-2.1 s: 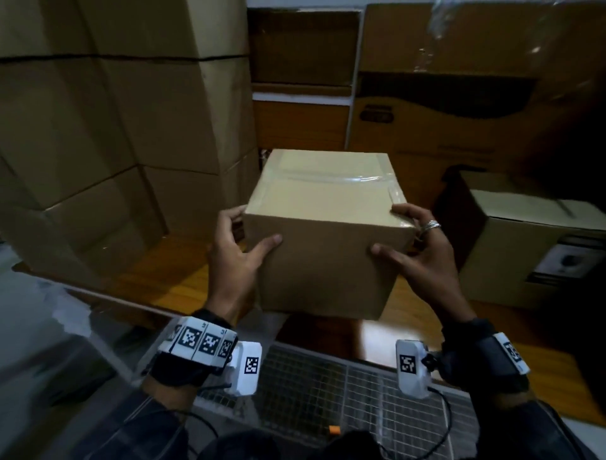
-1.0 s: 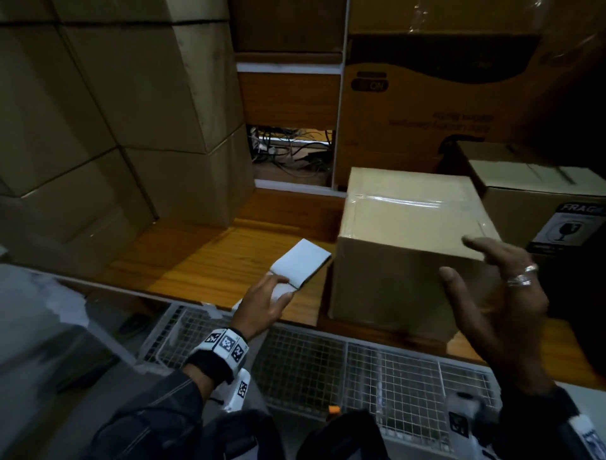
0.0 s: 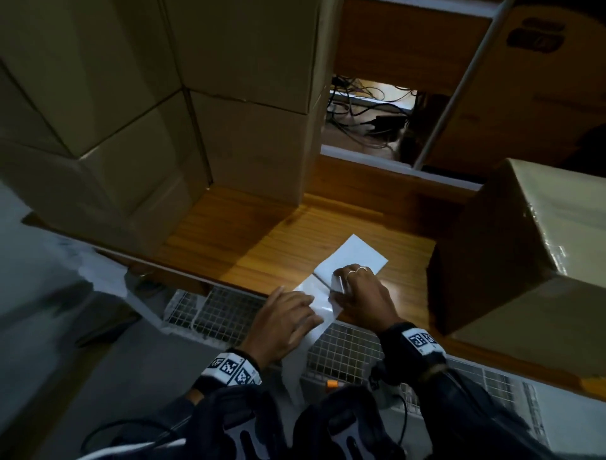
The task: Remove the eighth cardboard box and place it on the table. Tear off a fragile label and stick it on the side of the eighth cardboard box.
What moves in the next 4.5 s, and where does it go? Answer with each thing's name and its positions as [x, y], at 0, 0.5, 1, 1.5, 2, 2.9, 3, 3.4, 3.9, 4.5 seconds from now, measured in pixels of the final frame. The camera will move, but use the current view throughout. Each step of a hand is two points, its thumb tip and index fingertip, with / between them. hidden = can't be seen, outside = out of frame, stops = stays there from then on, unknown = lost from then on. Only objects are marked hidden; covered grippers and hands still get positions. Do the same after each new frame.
folded white strip of labels: [336, 275] [324, 270] [345, 262] [348, 265] [354, 274] [359, 272] [359, 272] [346, 267] [328, 269] [334, 271]
fragile label: hidden [319, 285] [319, 284] [311, 288] [327, 305] [341, 296] [341, 295] [337, 294] [379, 262] [392, 253]
left hand: [317, 316]/[313, 318] [298, 311]/[300, 297] [277, 310]/[278, 305] [268, 309]/[267, 312] [300, 328]/[292, 322] [302, 319]/[308, 317] [302, 320]/[308, 316] [291, 316]/[294, 313] [264, 300]/[269, 295] [309, 290]/[309, 276]
right hand: [332, 293]/[336, 274] [329, 266]/[330, 266] [394, 235]/[393, 240] [319, 291]/[318, 291] [333, 315]/[327, 314] [310, 321]/[307, 315] [310, 316]/[308, 315] [346, 275]/[346, 287] [409, 241]/[407, 249] [407, 234]/[406, 231]

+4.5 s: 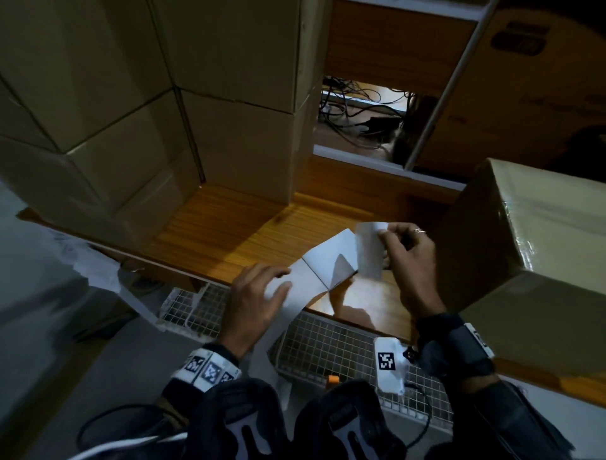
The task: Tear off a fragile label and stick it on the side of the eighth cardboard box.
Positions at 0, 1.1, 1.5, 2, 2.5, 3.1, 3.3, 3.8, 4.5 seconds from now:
folded white strip of labels: [320, 268] [312, 259] stops
fragile label: [370, 249] [409, 303] outside outside outside outside outside outside outside
left hand: [289, 285]/[290, 271] [392, 294]/[394, 279] [594, 344]/[583, 318] outside outside outside outside outside outside
right hand: [385, 231]/[384, 228] [439, 321]/[429, 320] outside/[604, 383] outside outside outside outside outside [591, 385]/[586, 375]

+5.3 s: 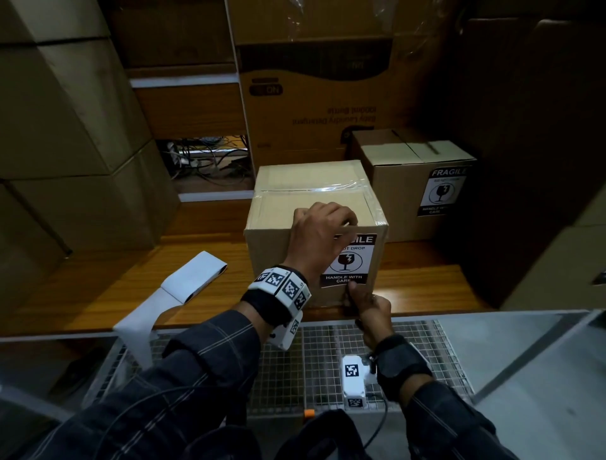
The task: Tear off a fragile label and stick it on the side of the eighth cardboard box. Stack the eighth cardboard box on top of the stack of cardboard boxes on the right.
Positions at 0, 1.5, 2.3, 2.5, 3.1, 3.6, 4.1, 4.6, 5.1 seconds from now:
small taped cardboard box: [314, 232] [320, 226] [380, 90] [424, 60] [448, 82] [446, 91] [448, 88] [442, 87] [373, 93]
fragile label: [348, 260] [348, 247] [433, 87] [477, 57] [486, 82] [481, 85] [481, 80] [471, 80] [472, 81]
left hand: [352, 233]/[351, 225] [275, 274]/[258, 241] [301, 144]/[276, 88] [337, 119]/[315, 66] [383, 127]/[365, 89] [385, 133]/[371, 96] [386, 151]/[374, 105] [368, 168]/[364, 127] [337, 187]/[322, 160]
right hand: [350, 283]/[349, 292] [332, 279]/[365, 254] [393, 155]/[445, 123] [432, 136]/[485, 100] [450, 144]/[493, 109] [452, 141]/[498, 113] [444, 154]/[478, 126] [434, 157]/[472, 123] [393, 190]/[401, 178]

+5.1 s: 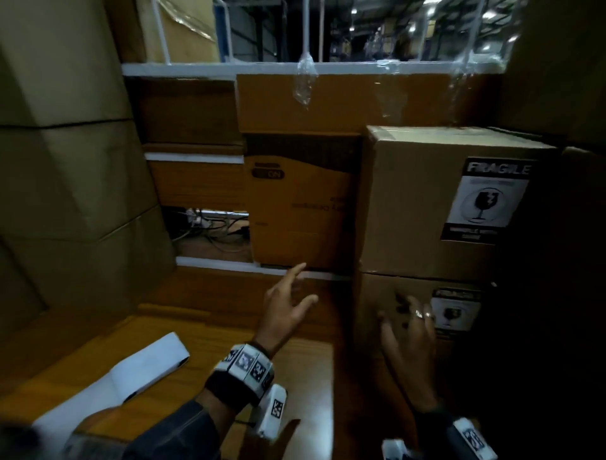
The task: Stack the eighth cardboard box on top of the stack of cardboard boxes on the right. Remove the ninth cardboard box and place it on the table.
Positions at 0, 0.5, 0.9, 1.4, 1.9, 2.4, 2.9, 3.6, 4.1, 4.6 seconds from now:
cardboard box with top seam: hidden outside outside outside outside outside outside [1, 158] [226, 284] [282, 330]
left hand: [316, 296]/[304, 261] [124, 326]/[113, 302] outside outside outside outside outside outside [145, 398]/[125, 341] [203, 422]/[189, 365]
right hand: [382, 314]/[396, 298] [234, 326]/[236, 308] [104, 273]/[107, 257] outside outside outside outside [74, 277]/[99, 204] [247, 390]/[271, 338] [297, 445]/[315, 399]

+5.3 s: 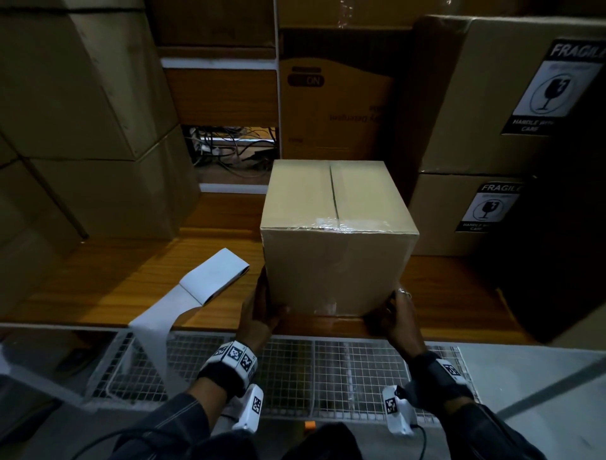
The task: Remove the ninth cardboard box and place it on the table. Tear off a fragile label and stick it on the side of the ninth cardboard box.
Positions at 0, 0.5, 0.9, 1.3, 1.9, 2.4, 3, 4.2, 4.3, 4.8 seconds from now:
folded white strip of labels: [201, 285] [201, 285] [201, 285] [180, 295] [168, 291] [208, 272] [203, 275] [193, 283] [193, 280] [187, 280]
fragile label: hidden hidden hidden hidden [147, 307] [165, 302] [162, 298] [186, 260] [193, 253] [192, 230]
left hand: [293, 302]/[265, 268] [203, 317]/[192, 295] [162, 328]/[167, 313] [147, 334]/[156, 317] [126, 328]/[133, 328] [129, 332]/[136, 321] [127, 336]/[130, 324] [136, 334]/[128, 329] [135, 334]/[128, 329] [129, 297]/[131, 294]
right hand: [368, 310]/[377, 282] [361, 352]/[361, 353] [242, 346]/[238, 344] [179, 301]/[193, 288] [158, 296]/[166, 294] [230, 249]/[240, 240] [139, 347]/[151, 330] [210, 252]/[203, 257] [216, 239]/[213, 242] [196, 212]/[194, 213]

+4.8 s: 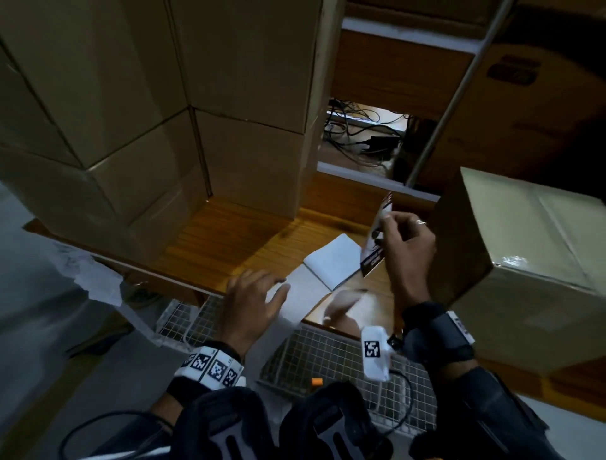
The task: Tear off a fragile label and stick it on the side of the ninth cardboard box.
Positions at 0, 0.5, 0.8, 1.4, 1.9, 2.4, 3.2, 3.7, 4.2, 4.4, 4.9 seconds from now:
fragile label: [377, 235] [348, 266] [370, 292] [584, 381] outside [598, 356] [590, 348] [587, 343] [585, 336] [584, 335] outside
left hand: [288, 287]/[285, 282] [333, 275]/[331, 271] [348, 286]/[353, 284] [567, 366]/[571, 350] outside outside outside outside outside outside outside
right hand: [388, 216]/[384, 216] [370, 255]/[374, 240] [415, 292]/[422, 279] [591, 389]/[577, 385] outside/[602, 361] [604, 361]/[587, 349] [585, 375]/[583, 364] [576, 375]/[589, 370] [567, 360]/[581, 365] [564, 356]/[578, 363] [573, 369]/[591, 372]

